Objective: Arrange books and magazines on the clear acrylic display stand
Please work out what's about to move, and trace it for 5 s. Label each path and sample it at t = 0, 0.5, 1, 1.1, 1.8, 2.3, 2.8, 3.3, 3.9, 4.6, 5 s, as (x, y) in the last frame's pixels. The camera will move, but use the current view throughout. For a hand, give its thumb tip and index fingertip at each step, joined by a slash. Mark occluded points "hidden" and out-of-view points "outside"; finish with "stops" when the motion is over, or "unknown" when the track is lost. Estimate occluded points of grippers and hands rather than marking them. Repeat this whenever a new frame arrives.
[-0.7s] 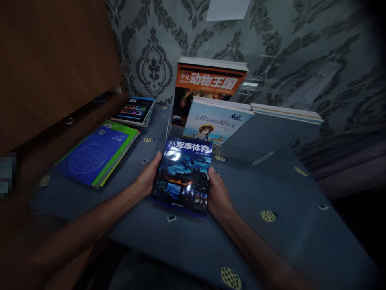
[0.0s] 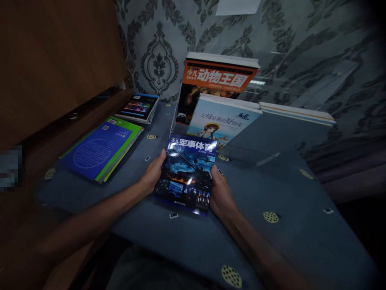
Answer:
dark blue military sports book: (187, 172) (183, 172) (188, 172) (188, 171) (190, 176) (191, 177) (189, 174) (206, 151) outside (225, 59) (219, 73)
left hand: (165, 148)/(175, 155) (162, 147)/(172, 153) (166, 150)/(181, 155) (167, 151)/(182, 155) (173, 158)/(181, 160) (170, 153)/(183, 158) (170, 150)/(182, 153) (180, 123)/(192, 136) (192, 64)/(201, 51) (178, 73)/(190, 49) (191, 81)/(195, 72)
right hand: (210, 162)/(198, 162) (206, 163)/(194, 163) (213, 164)/(196, 165) (214, 164)/(196, 166) (213, 162)/(191, 164) (221, 169)/(194, 172) (217, 163)/(200, 165) (234, 153)/(221, 156) unknown

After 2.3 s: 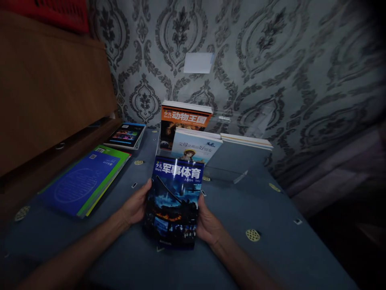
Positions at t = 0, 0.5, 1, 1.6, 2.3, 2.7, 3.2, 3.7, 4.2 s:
dark blue military sports book: (174, 201) (172, 198) (182, 177) (236, 65) (188, 109) (186, 116) (187, 116) (184, 121) (183, 122)
left hand: (155, 179)/(167, 182) (154, 176)/(165, 178) (159, 156)/(170, 163) (168, 108)/(174, 99) (158, 114)/(166, 98) (168, 120)/(170, 114) (168, 122)/(171, 117) (165, 128)/(165, 126) (165, 127)/(163, 127)
right hand: (197, 192)/(176, 196) (194, 186)/(181, 188) (202, 178)/(195, 181) (248, 79)/(260, 99) (198, 112)/(210, 120) (196, 123)/(212, 131) (198, 120)/(207, 123) (194, 128)/(202, 133) (197, 121)/(202, 122)

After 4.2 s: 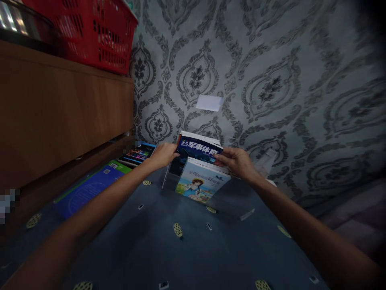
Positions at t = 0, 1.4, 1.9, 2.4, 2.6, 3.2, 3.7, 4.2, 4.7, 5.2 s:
blue notice booklet: (89, 191) (89, 191) (89, 191) (89, 191) (89, 191) (89, 191) (89, 191) (89, 191) (104, 198) (111, 206)
left hand: (178, 154)/(176, 153) (183, 150)/(183, 138) (182, 153)/(183, 138) (185, 147)/(191, 127) (184, 147)/(192, 131) (183, 147)/(190, 127) (176, 150)/(177, 128) (117, 172)/(115, 166) (113, 180)/(110, 171) (118, 188)/(116, 177)
right hand: (210, 156)/(213, 157) (212, 152)/(212, 157) (212, 153)/(213, 157) (215, 149)/(215, 139) (213, 150)/(213, 142) (215, 155)/(214, 146) (216, 155)/(213, 146) (183, 212)/(175, 204) (162, 225)/(156, 216) (162, 224)/(156, 218)

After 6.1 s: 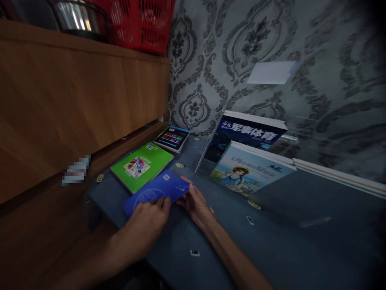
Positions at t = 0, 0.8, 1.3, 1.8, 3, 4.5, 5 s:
blue notice booklet: (157, 196) (210, 195) (196, 227) (203, 223) (212, 211) stops
left hand: (156, 214)/(171, 200) (180, 195)/(176, 191) (196, 189)/(203, 190) (224, 273)/(231, 228) (195, 209)/(199, 206) stops
right hand: (188, 184)/(181, 178) (218, 205)/(214, 203) (222, 215)/(210, 211) (210, 222)/(209, 221) (225, 206)/(217, 210) (225, 207)/(216, 207) (226, 207)/(216, 206)

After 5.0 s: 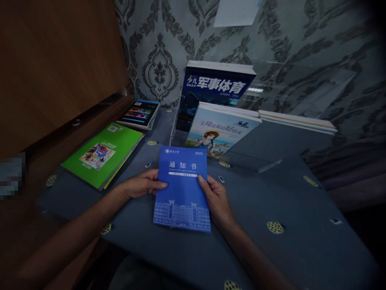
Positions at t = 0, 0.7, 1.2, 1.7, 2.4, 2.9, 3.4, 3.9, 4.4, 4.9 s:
blue notice booklet: (182, 187) (176, 186) (178, 180) (179, 180) (179, 175) (179, 177) (180, 176) (178, 176) (177, 177) (176, 180)
left hand: (168, 186)/(174, 181) (166, 171)/(173, 175) (167, 171)/(172, 172) (217, 56)/(221, 25) (231, 55)/(221, 62) (226, 50)/(205, 62) (219, 57)/(209, 64) (224, 57)/(211, 65) (237, 25)/(208, 67) (187, 18)/(186, 57)
right hand: (198, 175)/(189, 176) (200, 176)/(188, 183) (201, 183)/(187, 182) (199, 185)/(184, 181) (200, 186)/(184, 176) (199, 184)/(183, 177) (201, 186)/(183, 177) (196, 185)/(184, 177) stops

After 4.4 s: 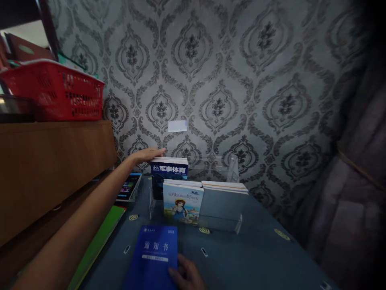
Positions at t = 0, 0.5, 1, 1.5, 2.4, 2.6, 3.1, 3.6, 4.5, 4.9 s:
blue notice booklet: (154, 259) (152, 265) (149, 268) (148, 278) (148, 278) (148, 280) (145, 285) (145, 279) stops
black magazine with colorful cover: (128, 188) (128, 188) (128, 188) (114, 191) (118, 189) (119, 187) (116, 192) (111, 200) stops
left hand: (168, 150)/(162, 163) (147, 146)/(151, 156) (144, 165)/(149, 170) (131, 204)/(132, 196) (118, 197)/(120, 195) (115, 196)/(118, 195) (114, 197)/(115, 197) (114, 207)/(116, 207) (167, 198)/(167, 193) (163, 197)/(164, 193)
right hand: (170, 268)/(164, 256) (168, 268)/(161, 258) (166, 266)/(163, 257) (161, 267)/(168, 253) (163, 265)/(169, 252) (165, 265)/(169, 251) (161, 268)/(170, 247) (164, 265)/(168, 249) (194, 222)/(196, 210) (189, 220)/(191, 207)

